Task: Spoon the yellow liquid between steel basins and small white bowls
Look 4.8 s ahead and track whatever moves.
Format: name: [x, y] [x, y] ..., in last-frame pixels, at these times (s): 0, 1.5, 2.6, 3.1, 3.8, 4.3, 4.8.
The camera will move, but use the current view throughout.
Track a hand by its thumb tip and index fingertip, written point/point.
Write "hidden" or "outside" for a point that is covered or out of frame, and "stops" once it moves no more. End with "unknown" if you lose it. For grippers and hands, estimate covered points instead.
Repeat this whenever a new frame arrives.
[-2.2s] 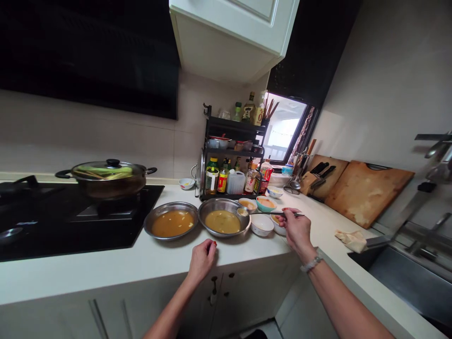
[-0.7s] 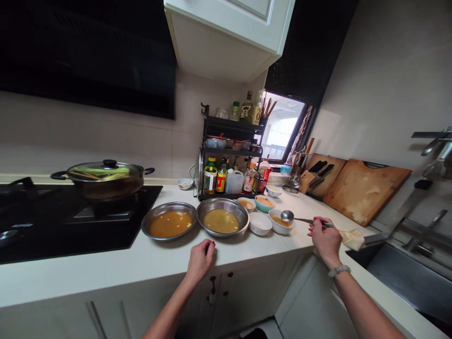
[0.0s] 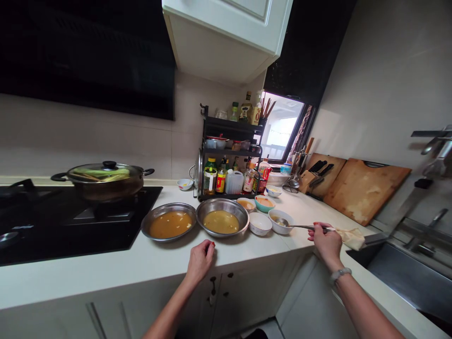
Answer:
long-handled steel ladle: [302, 226] [302, 217] [298, 220] [301, 226] [294, 216] [260, 211] [297, 216]
right hand: [314, 223]/[313, 223] [313, 212]/[316, 214] [307, 218]/[306, 218] [314, 221]/[316, 223] [309, 211]/[311, 213] [272, 215]/[270, 213] [306, 213]/[305, 214]

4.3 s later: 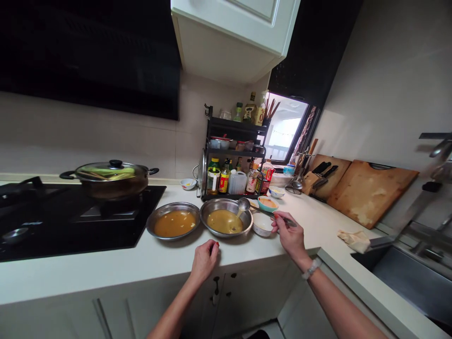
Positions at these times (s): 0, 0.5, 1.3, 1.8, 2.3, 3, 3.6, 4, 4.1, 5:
long-handled steel ladle: [264, 212] [301, 218] [307, 226] [303, 219] [261, 214] [302, 224] [307, 226] [306, 220] [301, 217] [297, 216]
right hand: [277, 215]/[275, 214] [311, 214]/[310, 216] [319, 222]/[322, 224] [318, 214]/[322, 216] [275, 212]/[273, 212] [309, 224]/[307, 223] [321, 221]/[323, 225] [322, 214]/[324, 217] [316, 211]/[319, 214] [306, 220]/[302, 217]

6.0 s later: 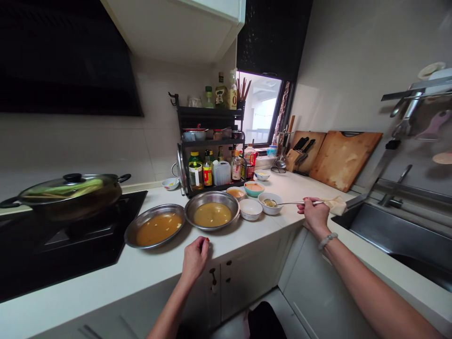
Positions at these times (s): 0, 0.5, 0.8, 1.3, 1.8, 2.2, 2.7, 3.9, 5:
long-handled steel ladle: [290, 203] [270, 196] [242, 201] [250, 192] [286, 193] [291, 196] [298, 190] [280, 179] [295, 188]
left hand: [208, 239]/[209, 249] [207, 239]/[210, 248] [207, 239]/[210, 247] [209, 243]/[211, 250] [210, 236]/[210, 245] [269, 217]/[267, 224] [276, 207]/[267, 208] unknown
right hand: [303, 196]/[306, 198] [285, 187]/[288, 189] [255, 191]/[256, 194] [261, 198]/[257, 195] [299, 195]/[296, 197] [304, 193]/[301, 199] [311, 182]/[307, 189] [294, 182]/[289, 181] [306, 180]/[304, 186]

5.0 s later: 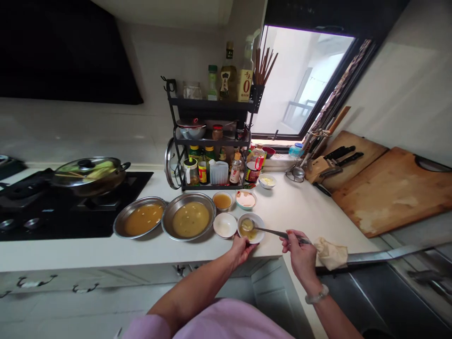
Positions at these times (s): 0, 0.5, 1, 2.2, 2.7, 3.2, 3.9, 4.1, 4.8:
long-handled steel ladle: [273, 232] [228, 212] [239, 212] [275, 235] [235, 210] [236, 212] [270, 244] [271, 243] [272, 225]
right hand: [288, 230]/[287, 232] [238, 207]/[238, 209] [253, 225]/[247, 221] [293, 234]/[292, 235] [248, 207]/[248, 209] [251, 226]/[244, 222] [282, 253]/[277, 250] [287, 243]/[285, 244] [290, 223]/[290, 224]

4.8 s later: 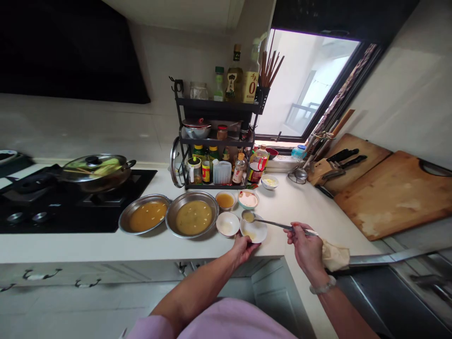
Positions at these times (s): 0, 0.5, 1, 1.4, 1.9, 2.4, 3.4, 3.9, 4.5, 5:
long-handled steel ladle: [275, 224] [232, 208] [252, 213] [279, 239] [277, 241] [281, 228] [234, 199] [235, 204] [235, 200] [232, 198]
right hand: [293, 223]/[293, 224] [244, 206]/[242, 206] [267, 222]/[262, 219] [291, 252]/[284, 248] [294, 241]/[292, 243] [298, 230]/[296, 230] [239, 206]/[238, 204] [244, 202]/[247, 205] [244, 198]/[245, 201] [239, 206]/[236, 204]

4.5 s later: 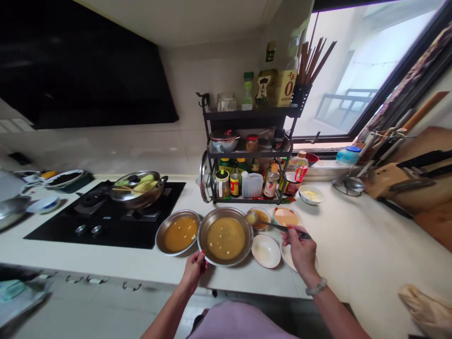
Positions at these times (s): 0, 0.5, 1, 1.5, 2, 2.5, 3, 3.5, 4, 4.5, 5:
long-handled steel ladle: [275, 226] [271, 223] [280, 228] [279, 223] [265, 227] [277, 230] [284, 227] [265, 228] [277, 226] [281, 229] [285, 226]
right hand: [289, 226]/[288, 227] [282, 235]/[276, 231] [295, 228]/[293, 229] [294, 223]/[291, 224] [282, 244]/[275, 239] [290, 232]/[287, 232] [300, 226]/[299, 227] [282, 237]/[277, 233] [288, 234]/[284, 230] [297, 228]/[295, 228] [300, 225]/[299, 226]

